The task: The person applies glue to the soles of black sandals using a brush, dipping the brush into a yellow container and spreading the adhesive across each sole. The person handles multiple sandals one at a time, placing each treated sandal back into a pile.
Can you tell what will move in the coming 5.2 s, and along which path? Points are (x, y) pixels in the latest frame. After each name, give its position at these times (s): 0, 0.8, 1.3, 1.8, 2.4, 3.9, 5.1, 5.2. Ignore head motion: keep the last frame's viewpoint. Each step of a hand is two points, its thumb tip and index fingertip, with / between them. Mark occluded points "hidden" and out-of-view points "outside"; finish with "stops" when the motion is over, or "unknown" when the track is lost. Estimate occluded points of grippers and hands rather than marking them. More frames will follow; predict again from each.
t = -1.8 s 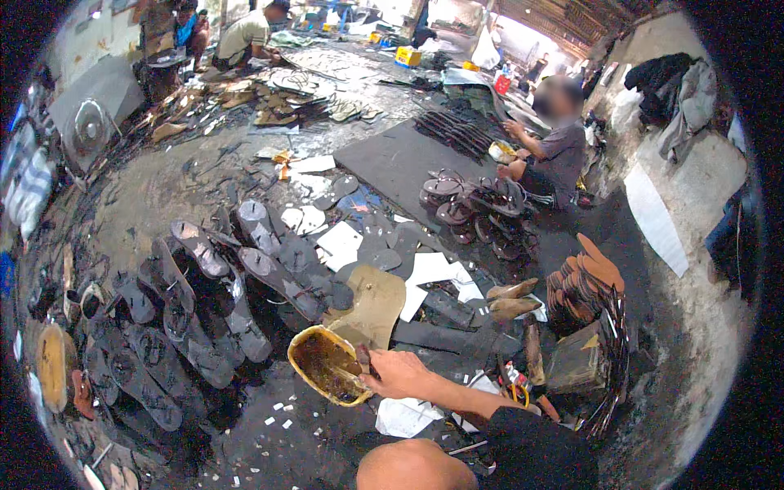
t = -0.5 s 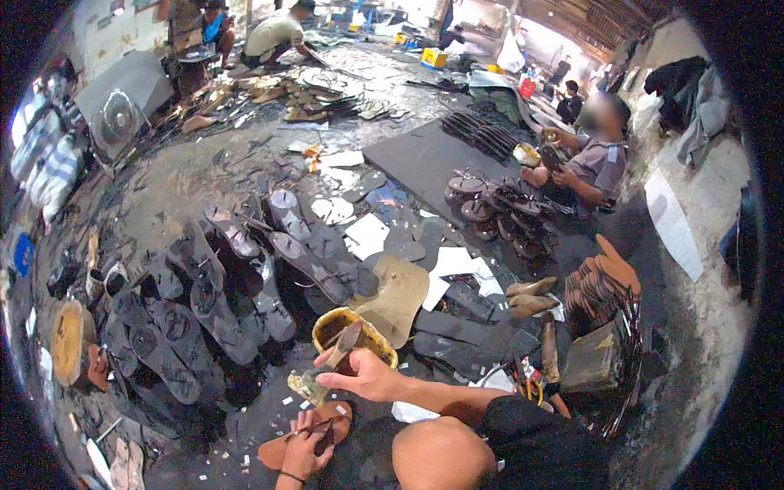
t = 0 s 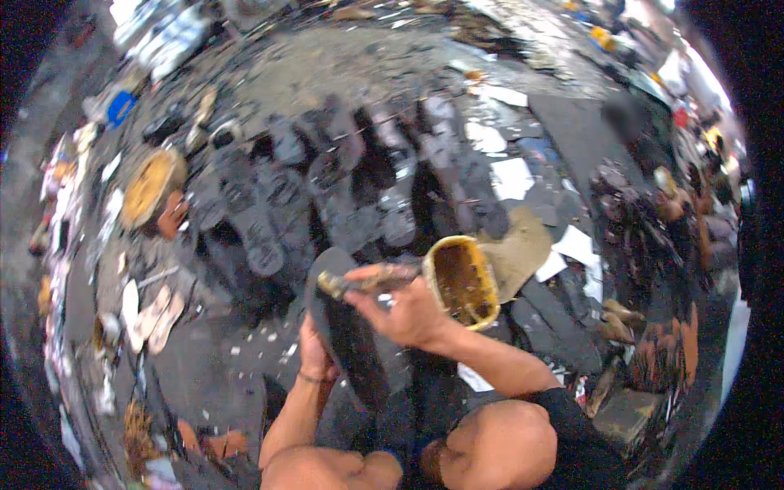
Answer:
wooden-handled glue brush: (368, 282) (371, 301) (383, 263) (368, 279) (387, 344) (503, 323) (401, 277) (425, 262)
brown sandal with black sole: (347, 328) (341, 371) (297, 281) (285, 292) (301, 284) (471, 176) stops
brown sandal with black sole: hidden hidden hidden hidden hidden (333, 355) (340, 383) (337, 388)
left hand: (313, 305)/(343, 295) (291, 347)/(335, 337) (260, 286)/(310, 274) (240, 298)/(288, 283) (271, 300)/(305, 286) (370, 370)/(354, 340) (301, 349)/(334, 346) (304, 374)/(342, 373)
right hand: (365, 295)/(366, 282) (373, 301)/(364, 295) (352, 283)/(356, 275) (353, 291)/(356, 284) (372, 355)/(371, 348) (490, 335)/(489, 328) (391, 284)/(385, 279) (406, 271)/(399, 268)

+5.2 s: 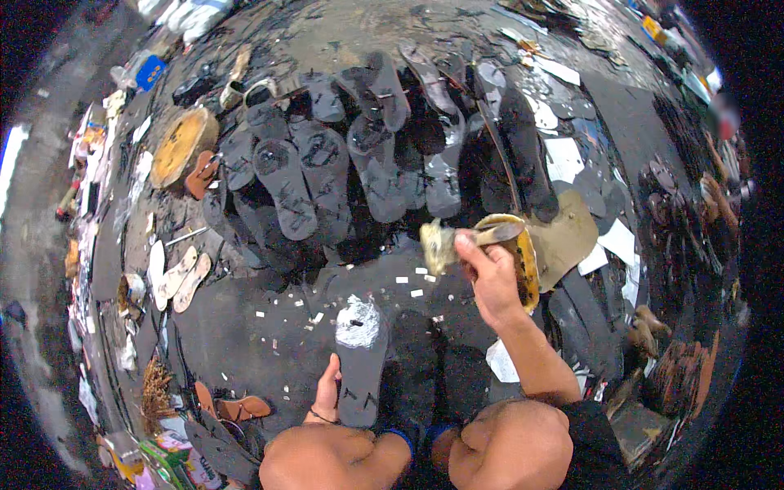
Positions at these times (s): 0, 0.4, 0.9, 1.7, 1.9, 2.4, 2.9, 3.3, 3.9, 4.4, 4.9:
wooden-handled glue brush: (469, 240) (425, 233) (418, 243) (474, 278) (522, 264) (553, 261) (545, 299) (528, 313) (399, 260) (407, 252) (370, 273)
brown sandal with black sole: (360, 361) (314, 249) (311, 249) hidden hidden hidden hidden hidden hidden hidden hidden
brown sandal with black sole: hidden hidden hidden hidden hidden (218, 430) (356, 341) (354, 334) (366, 316) (362, 309) (342, 326)
left hand: (328, 344)/(368, 345) (294, 254)/(346, 246) (271, 259)/(325, 245) (242, 190)/(251, 177) (340, 319)/(328, 305) (229, 418)/(208, 414) (353, 312)/(349, 281) (387, 361)/(366, 331) (334, 283)/(359, 272) (328, 286)/(347, 274) (291, 315)/(335, 301)
right hand: (448, 248)/(440, 244) (385, 259)/(390, 253) (397, 254)/(404, 247) (458, 284)/(456, 271) (503, 266)/(506, 254) (541, 267)/(553, 255) (536, 314)/(544, 307) (511, 323)/(510, 317) (374, 282)/(376, 268) (380, 276)/(382, 265) (359, 301)/(355, 281)

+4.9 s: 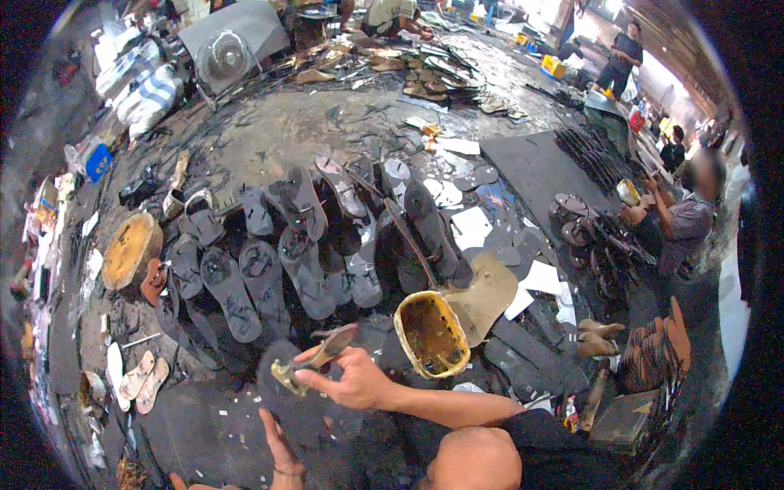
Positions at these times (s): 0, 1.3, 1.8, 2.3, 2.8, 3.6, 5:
wooden-handled glue brush: (314, 360) (361, 366) (452, 319) (492, 392) (384, 338) (350, 355) (330, 391)
brown sandal with black sole: (300, 410) (190, 386) (185, 365) stops
brown sandal with black sole: outside outside outside (330, 422) (344, 408) (309, 385) (273, 375)
left hand: (254, 405)/(290, 391) (188, 398)/(191, 385) outside/(226, 480) (330, 461)/(322, 435) (331, 374)/(341, 366) (281, 382)/(298, 367) (239, 379)/(261, 365)
right hand: (309, 384)/(303, 369) (357, 369)/(353, 362) (447, 310)/(455, 301) (485, 395)/(489, 387) (364, 352)/(364, 338) (328, 370)/(326, 365) (326, 399)/(322, 389)

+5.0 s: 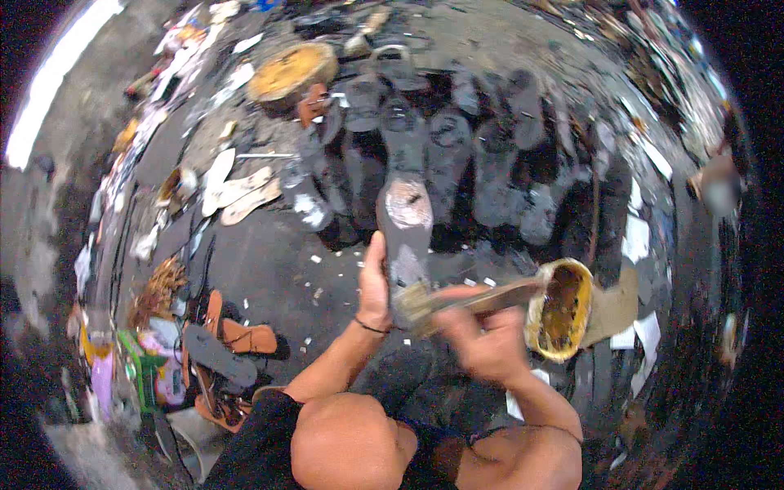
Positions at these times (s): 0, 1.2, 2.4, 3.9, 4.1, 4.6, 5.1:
wooden-handled glue brush: (468, 304) (592, 332) (524, 260) (442, 309) (469, 290) (551, 275) (579, 310)
brown sandal with black sole: (405, 251) (274, 219) stops
brown sandal with black sole: (220, 355) (277, 317) (441, 307) (438, 235) (425, 235) (474, 206) (497, 131)
left hand: (370, 236)/(403, 235) (275, 355)/(248, 329) (425, 261)/(456, 260) (405, 235)/(457, 250) (386, 227)/(434, 237) (447, 199)/(475, 204) (294, 340)/(286, 301)
right hand: (461, 309)/(459, 296) (586, 335)/(591, 331) (500, 265)/(507, 255) (452, 293)/(449, 282) (456, 286)/(459, 274) (521, 285)/(522, 273) (562, 307)/(569, 301)

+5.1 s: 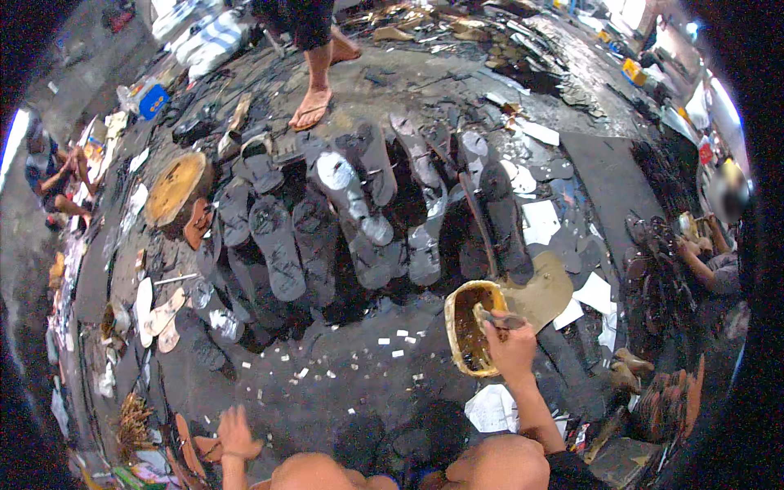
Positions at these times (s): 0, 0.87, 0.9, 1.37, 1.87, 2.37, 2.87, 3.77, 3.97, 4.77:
wooden-handled glue brush: (500, 321) (500, 378) (498, 377) (424, 342) (406, 316) (426, 320) (400, 316) (484, 334) (499, 347) (523, 346)
brown sandal with black sole: (214, 448) (343, 394) (344, 390) (359, 368) (356, 356) (352, 414) (303, 315) (413, 251) (424, 220) (424, 220)
left hand: (261, 438)/(239, 407) (351, 438)/(334, 406) (354, 431)/(334, 401) (359, 344)/(367, 329) (334, 346)/(355, 338) (313, 386)/(353, 383) (280, 323)/(324, 315) (390, 260)/(396, 246) (400, 281)/(397, 269) (193, 431)/(180, 418)
right hand: (481, 326)/(487, 317) (490, 394)/(495, 386) (485, 391)/(488, 383) (401, 355)/(404, 339) (377, 349)/(380, 338) (401, 336)/(393, 329) (365, 335)/(369, 330) (469, 339)/(466, 331) (482, 349)/(484, 340) (513, 355)/(524, 347)

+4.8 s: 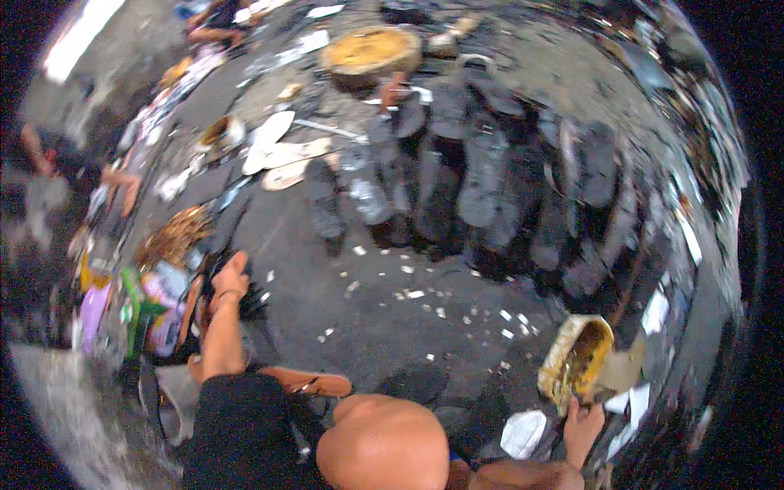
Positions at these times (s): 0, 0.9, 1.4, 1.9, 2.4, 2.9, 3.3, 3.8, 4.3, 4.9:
wooden-handled glue brush: (586, 399) (562, 382) (540, 325) (551, 316) (507, 325) (531, 318) (523, 328) (594, 365) (607, 385) (587, 400)
brown sandal with black sole: (220, 288) (455, 334) (481, 332) (493, 315) (480, 286) (503, 274) (485, 272) (539, 201) stops
brown sandal with black sole: hidden (226, 329) (226, 329) (226, 329) (226, 329) (226, 329) (226, 329) (226, 329) (210, 310) (395, 324)
left hand: (241, 276)/(235, 257) (464, 359)/(469, 319) (467, 290)/(488, 291) (472, 291)/(488, 284) (440, 273)/(473, 286) (465, 245)/(502, 268) (467, 250)/(492, 250) (431, 306)/(434, 292) (234, 317)/(230, 305) (365, 329)/(366, 321)
right hand: (575, 401)/(585, 401) (549, 389)/(552, 378) (519, 321)/(526, 309) (531, 318)/(533, 309) (499, 325)/(502, 317) (514, 319)/(514, 309) (508, 334)/(508, 321) (583, 360)/(588, 358) (589, 386)/(600, 382) (574, 403)/(583, 403)

